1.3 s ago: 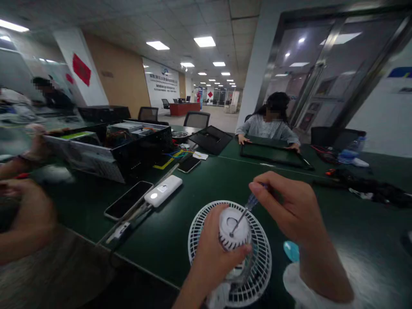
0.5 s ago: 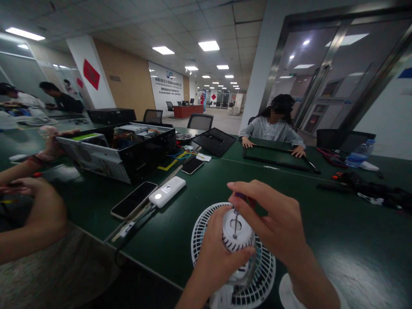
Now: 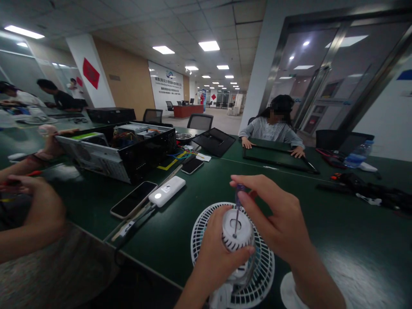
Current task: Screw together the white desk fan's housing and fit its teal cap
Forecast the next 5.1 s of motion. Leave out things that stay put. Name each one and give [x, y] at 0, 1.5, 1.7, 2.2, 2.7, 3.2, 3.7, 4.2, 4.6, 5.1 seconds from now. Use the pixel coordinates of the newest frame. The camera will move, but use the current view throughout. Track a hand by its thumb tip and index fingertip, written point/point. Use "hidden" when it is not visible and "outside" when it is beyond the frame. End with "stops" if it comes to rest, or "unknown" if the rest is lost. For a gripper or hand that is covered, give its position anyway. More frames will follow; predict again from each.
purple-handled screwdriver: [238, 209] [238, 212] [239, 211] [240, 214] [239, 213] [241, 215] [244, 214] [243, 211] [245, 212] [241, 209]
right hand: [242, 195]/[231, 184] [243, 195]/[232, 183] [243, 199]/[230, 186] [241, 202]/[233, 192] [245, 203]/[228, 184] [246, 205]/[232, 189] [244, 201]/[236, 191] [245, 201]/[234, 185] [248, 201]/[235, 179] [248, 200]/[230, 181]

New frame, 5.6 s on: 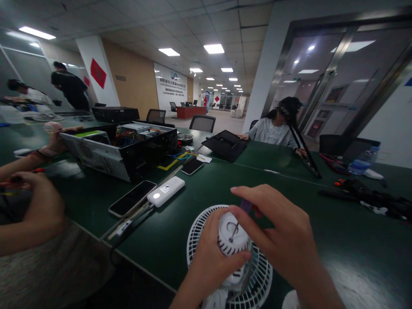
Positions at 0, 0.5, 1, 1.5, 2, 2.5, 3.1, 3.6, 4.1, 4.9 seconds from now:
right hand: [239, 207]/[231, 194] [247, 201]/[230, 178] [244, 210]/[229, 188] [238, 204]/[234, 199] [239, 202]/[232, 183] [248, 207]/[234, 181] [238, 207]/[233, 195] [240, 204]/[233, 188] [247, 207]/[232, 181] [247, 209]/[232, 183]

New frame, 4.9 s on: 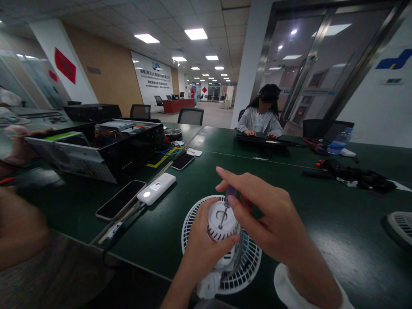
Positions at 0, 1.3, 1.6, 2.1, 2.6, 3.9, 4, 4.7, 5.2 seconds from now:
purple-handled screwdriver: [227, 203] [232, 213] [232, 206] [226, 209] [225, 203] [236, 190] [237, 189] [247, 197] [247, 197]
right hand: [229, 196]/[213, 173] [223, 194]/[215, 186] [232, 194]/[216, 179] [223, 199]/[215, 188] [224, 192]/[217, 182] [232, 181]/[229, 166] [234, 180]/[231, 163] [250, 187]/[252, 182] [277, 233]/[279, 229]

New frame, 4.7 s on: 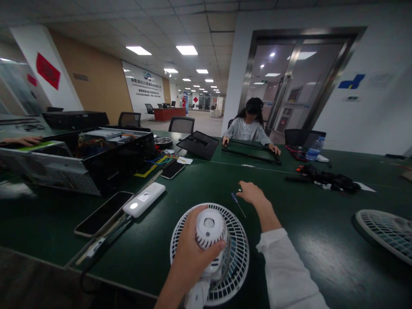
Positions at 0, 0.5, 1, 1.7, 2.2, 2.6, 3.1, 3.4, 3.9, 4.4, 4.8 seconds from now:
round teal cap: [267, 245] [269, 244] [224, 215] [214, 222] [213, 221] [210, 221] [216, 218] [215, 218] [210, 220] [207, 224] [211, 220]
left hand: [219, 238]/[207, 209] [218, 237]/[207, 209] [219, 239]/[207, 208] [219, 239]/[199, 203] [220, 238]/[201, 205] [221, 239]/[202, 205] [219, 240]/[202, 205] [219, 240]/[202, 205] [220, 237]/[202, 205] [220, 236]/[204, 210] [218, 235]/[203, 206]
right hand: [238, 193]/[239, 188] [262, 237]/[265, 233] [224, 220]/[219, 215] [208, 228]/[206, 228] [208, 222]/[203, 221] [210, 213]/[203, 204] unknown

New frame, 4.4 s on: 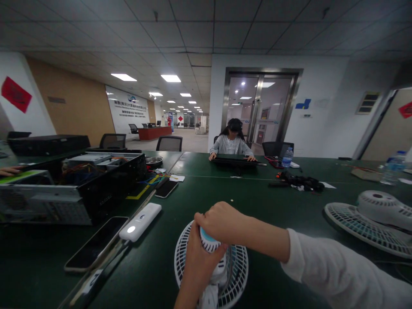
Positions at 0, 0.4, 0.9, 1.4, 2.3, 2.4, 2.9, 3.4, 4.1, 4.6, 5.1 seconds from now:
round teal cap: [208, 233] [212, 229] [210, 231] [210, 232] [209, 231] [210, 229] [211, 230] [211, 229] [210, 229] [211, 229] [224, 225]
left hand: [222, 240]/[205, 220] [220, 239]/[203, 217] [220, 239]/[205, 217] [221, 240]/[203, 216] [222, 241]/[205, 216] [221, 242]/[204, 216] [221, 241]/[205, 217] [221, 241]/[204, 217] [212, 239]/[194, 216] [186, 253]/[171, 244] [194, 249]/[185, 250]
right hand: [203, 224]/[200, 222] [213, 223]/[207, 221] [212, 235]/[205, 223] [207, 221]/[209, 223] [207, 216]/[202, 210] [206, 215]/[206, 214] [210, 233]/[204, 228] [219, 230]/[206, 229] [203, 220]/[208, 218] [214, 234]/[212, 232] [221, 225]/[227, 226]

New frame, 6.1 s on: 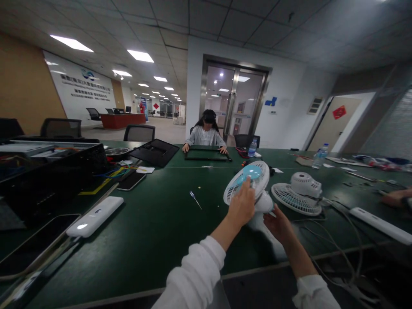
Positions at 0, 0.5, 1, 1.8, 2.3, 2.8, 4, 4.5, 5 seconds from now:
white desk fan: [252, 190] [257, 193] [248, 184] [167, 231] [163, 232] stops
round teal cap: hidden hidden [270, 208] [238, 207] [238, 207] hidden [224, 206] [213, 198] [192, 191]
left hand: [251, 198]/[256, 193] [257, 199]/[263, 193] [242, 184]/[239, 174] [143, 230]/[138, 232] unknown

